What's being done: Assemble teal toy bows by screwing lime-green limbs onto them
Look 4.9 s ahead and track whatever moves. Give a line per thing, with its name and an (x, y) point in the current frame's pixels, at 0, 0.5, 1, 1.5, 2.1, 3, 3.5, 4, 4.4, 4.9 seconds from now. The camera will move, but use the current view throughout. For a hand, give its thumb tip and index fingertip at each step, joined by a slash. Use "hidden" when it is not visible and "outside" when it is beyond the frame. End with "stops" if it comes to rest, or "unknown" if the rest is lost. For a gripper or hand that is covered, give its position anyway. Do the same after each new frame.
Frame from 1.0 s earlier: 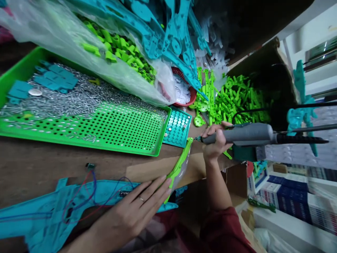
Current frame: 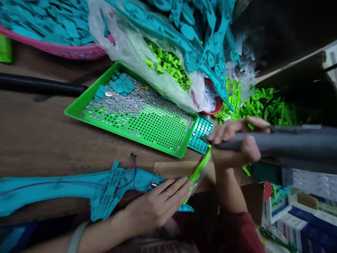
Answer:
grey electric screwdriver: (279, 144) (213, 85) (307, 189) (266, 209) (237, 103) (230, 92) outside outside outside (280, 192)
teal bow body with green limbs: (109, 188) (115, 188) (109, 188) (111, 187) (117, 185) (119, 186) (117, 187) (117, 185) (118, 184) (122, 202)
left hand: (177, 206)/(191, 193) (178, 206)/(190, 192) (171, 206)/(188, 193) (173, 206)/(189, 195) (180, 203)/(191, 192) (175, 202)/(186, 190) (177, 201)/(187, 189) (176, 201)/(186, 191) (176, 201)/(187, 190) (145, 203)/(164, 191)
right hand: (241, 136)/(244, 123) (166, 91)/(175, 83) (264, 170)/(267, 156) (227, 188)/(237, 176) (193, 105)/(194, 89) (189, 96)/(198, 85) (239, 251)/(251, 224) (214, 240)/(222, 212) outside/(210, 239) (246, 190)/(259, 176)

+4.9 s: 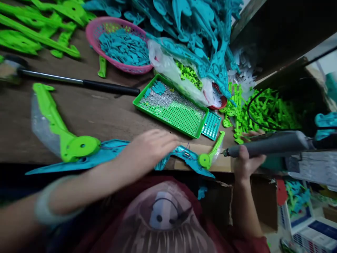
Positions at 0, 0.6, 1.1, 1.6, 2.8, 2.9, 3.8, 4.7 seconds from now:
grey electric screwdriver: (269, 145) (287, 129) stops
teal bow body with green limbs: (163, 153) (162, 154) (165, 157) (164, 156) (145, 146) (152, 150) (159, 162) (167, 150)
left hand: (178, 154)/(187, 152) (162, 148)/(163, 148) (165, 178)/(163, 174) (169, 141)/(163, 143) (165, 155)/(168, 147) (169, 160)/(174, 149) (162, 161)/(162, 153) (166, 148)/(169, 149)
right hand: (245, 146)/(254, 138) (186, 147)/(181, 145) (176, 151)/(174, 153) (180, 144)/(173, 142) unknown

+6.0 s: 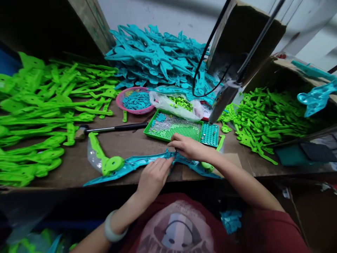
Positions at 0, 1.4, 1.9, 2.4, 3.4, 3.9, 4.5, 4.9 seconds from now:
teal bow body with green limbs: (170, 157) (173, 159) (174, 158) (176, 161) (183, 166) (185, 165) (182, 165) (181, 157)
left hand: (168, 166)/(173, 161) (169, 164)/(174, 160) (168, 165)/(173, 160) (169, 168)/(171, 163) (166, 169)/(170, 166) (164, 171)/(171, 170) (168, 170)/(176, 162) (126, 143)/(137, 138)
right hand: (176, 148)/(171, 152) (174, 151)/(174, 153) (175, 151)/(175, 153) (172, 153)/(170, 156) (172, 155)/(171, 159) (174, 155)/(172, 160) (170, 122)/(173, 125) (173, 104)/(175, 100)

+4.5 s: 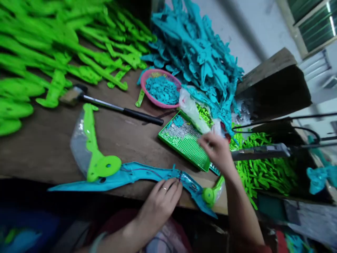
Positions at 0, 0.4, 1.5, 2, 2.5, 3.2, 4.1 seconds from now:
teal bow body with green limbs: (174, 176) (176, 168) stops
teal bow cover half: (210, 107) (210, 107) (211, 106) (205, 109) (175, 122) (174, 144) outside
small lime-green peg: hidden hidden hidden hidden (207, 188) outside outside
left hand: (176, 192)/(184, 183) (175, 169)/(181, 159) (182, 76)/(165, 66) unknown
right hand: (196, 137)/(195, 140) (198, 114)/(201, 111) (215, 142)/(211, 138) unknown

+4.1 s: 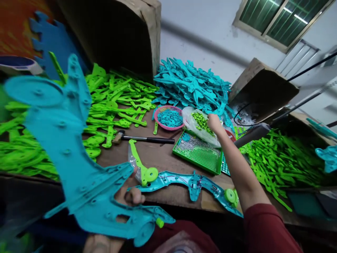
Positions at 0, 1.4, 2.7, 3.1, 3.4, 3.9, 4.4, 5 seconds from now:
teal bow cover half: (92, 195) (207, 232) (209, 184) (198, 181) (198, 181) (199, 179) (201, 188) (203, 181)
small lime-green peg: (160, 223) outside hidden hidden hidden hidden hidden hidden
left hand: (107, 230)/(127, 182) (207, 216)/(205, 224) (191, 163)/(185, 163) (166, 232)/(159, 220) (131, 219)/(123, 209) (125, 189)/(129, 174) (139, 170)/(136, 162) (161, 181)/(155, 162)
right hand: (201, 121)/(204, 118) (236, 206)/(246, 218) (219, 186)/(215, 167) (212, 187)/(201, 172) (210, 185)/(199, 170) (211, 183)/(201, 168) (212, 187)/(202, 171) (218, 183)/(211, 167)

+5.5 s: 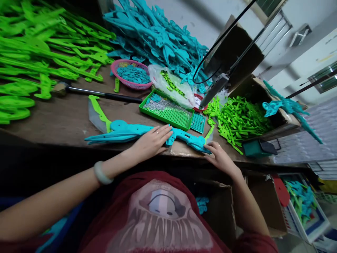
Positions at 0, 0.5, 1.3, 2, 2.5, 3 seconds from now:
grey electric screwdriver: (214, 91) (202, 86) (174, 75) (166, 74) (169, 96) (164, 90)
teal bow body with green limbs: (170, 138) (171, 146) (171, 146) (172, 148) (174, 146) (172, 144)
left hand: (164, 145)/(173, 134) (166, 149)/(174, 144) (166, 149)/(171, 146) (169, 153)/(172, 149) (170, 153)/(172, 147) (173, 148)/(169, 136)
right hand: (206, 156)/(204, 148) (197, 101)/(196, 95) (172, 88)/(175, 83) (172, 85)/(171, 87) (169, 112)/(171, 101) (169, 106)/(166, 95)

